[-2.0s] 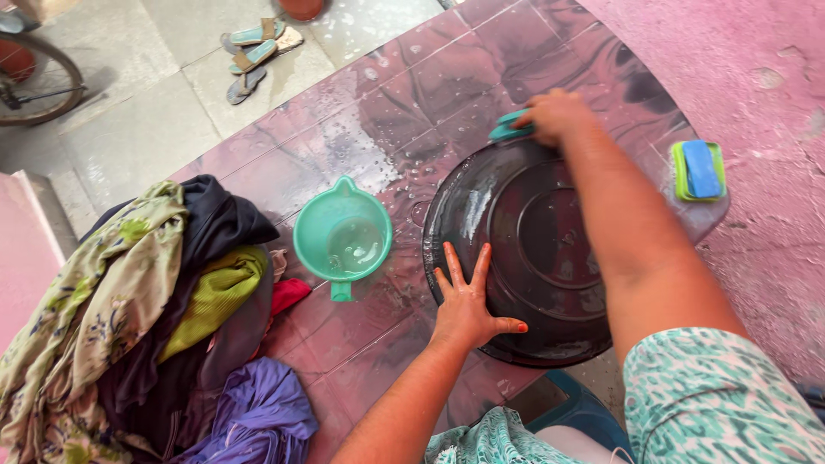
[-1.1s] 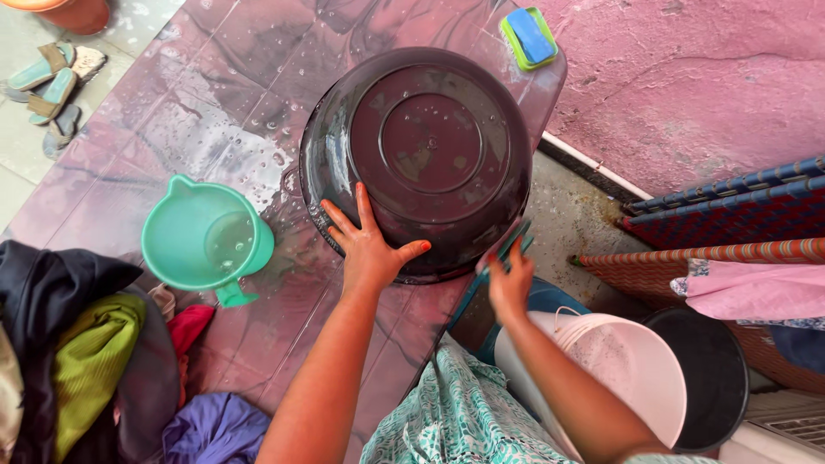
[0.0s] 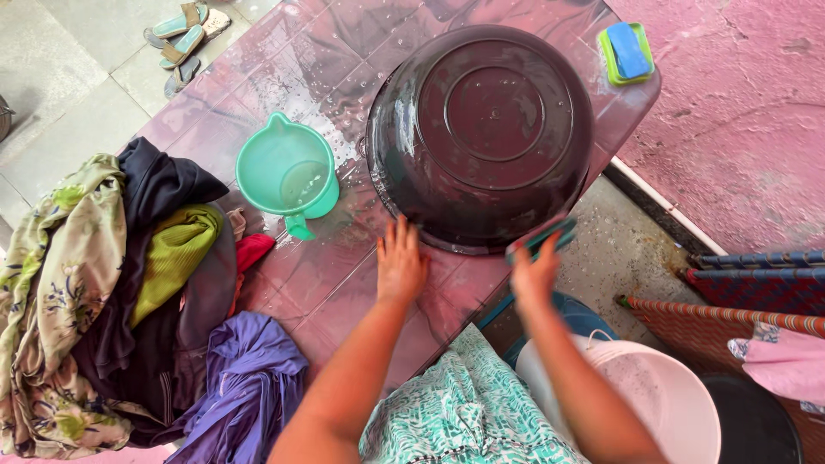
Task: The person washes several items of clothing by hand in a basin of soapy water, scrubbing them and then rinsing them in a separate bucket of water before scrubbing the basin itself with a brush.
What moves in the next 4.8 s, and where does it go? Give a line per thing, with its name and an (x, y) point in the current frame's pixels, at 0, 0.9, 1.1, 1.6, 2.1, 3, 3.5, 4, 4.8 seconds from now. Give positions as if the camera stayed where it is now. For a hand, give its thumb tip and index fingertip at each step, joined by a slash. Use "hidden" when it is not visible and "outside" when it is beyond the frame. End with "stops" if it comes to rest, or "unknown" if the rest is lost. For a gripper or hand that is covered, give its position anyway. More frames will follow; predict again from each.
dark brown plastic basin: (480, 139) (540, 109) (550, 83) (551, 54) (532, 77) (508, 196) (520, 198) (530, 200) (521, 200)
teal scrub brush: (543, 240) (563, 275) (544, 269) (525, 280) (533, 277) (487, 197) (453, 194) (423, 159) (426, 127)
left hand: (427, 251)/(411, 221) (535, 196)/(533, 188) (547, 157)/(546, 147) (534, 115)/(528, 106) (452, 108)/(428, 90) (400, 234)/(382, 209) (402, 230)/(380, 203) (409, 234)/(383, 199) (403, 231)/(379, 195)
right hand: (514, 244)/(559, 228) (557, 276)/(565, 263) (538, 273)/(548, 256) (518, 282)/(520, 271) (526, 281)/(537, 264) (477, 227)/(494, 215) (479, 216)/(467, 206) (422, 195)/(433, 162) (436, 146)/(443, 133)

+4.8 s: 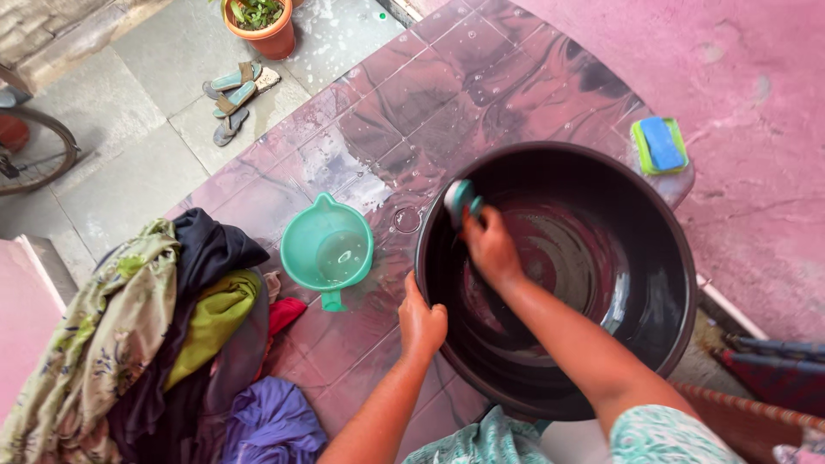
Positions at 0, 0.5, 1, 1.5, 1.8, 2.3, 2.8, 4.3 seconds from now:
dark brown plastic basin: (556, 280) (567, 270) (573, 290) (564, 273) (567, 268) (570, 277) stops
teal scrub brush: (462, 202) (624, 299) (486, 346) (564, 230) (477, 300) (538, 207) (508, 313) (603, 320)
green plastic mug: (327, 247) (327, 247) (327, 247) (327, 247) (327, 247) (327, 247) (327, 247) (420, 265)
left hand: (433, 305)/(411, 267) (441, 296)/(422, 269) (446, 297)/(432, 270) (440, 294)/(425, 263) (442, 286)/(426, 256) (442, 286)/(428, 256) (429, 280)/(406, 255) (376, 269)/(379, 256)
right hand: (471, 222)/(478, 208) (619, 335)/(605, 303) (487, 350)/(474, 314) (547, 257)/(584, 201) (490, 332)/(492, 271) (546, 233)/(559, 217) (504, 311)/(509, 288) (586, 310)/(609, 256)

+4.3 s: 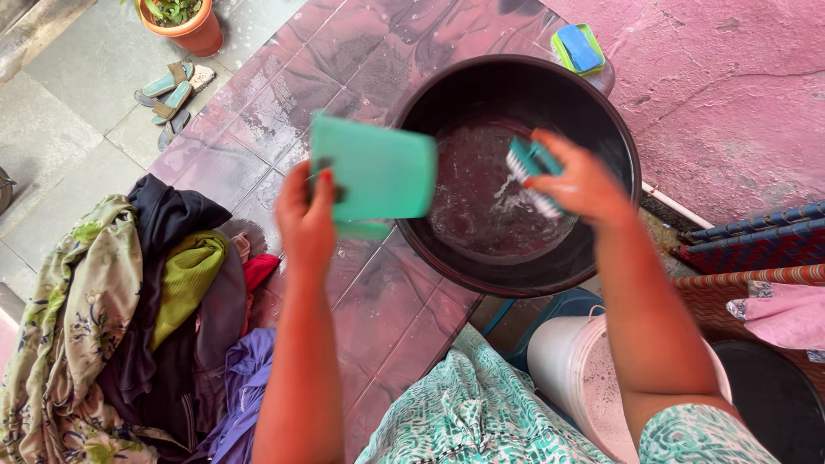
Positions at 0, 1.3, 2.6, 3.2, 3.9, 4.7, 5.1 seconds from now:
dark brown plastic basin: (516, 177) (516, 177) (484, 85) (472, 158) stops
teal scrub brush: (536, 175) hidden (402, 304) stops
green plastic mug: (371, 171) (289, 229) (289, 229) (289, 229) (528, 300) (589, 389) (577, 370)
left hand: (329, 176)/(331, 167) (409, 272)/(415, 233) (452, 181)/(432, 166) (342, 268)/(331, 233) (489, 358)/(511, 350) (538, 376)/(553, 359) (541, 387)/(548, 372)
right hand: (528, 183)/(540, 131) (418, 328)/(402, 313) (496, 324)/(488, 311) (504, 310)/(495, 295) (521, 378)/(516, 347) (587, 375)/(590, 366) (562, 379)/(566, 376)

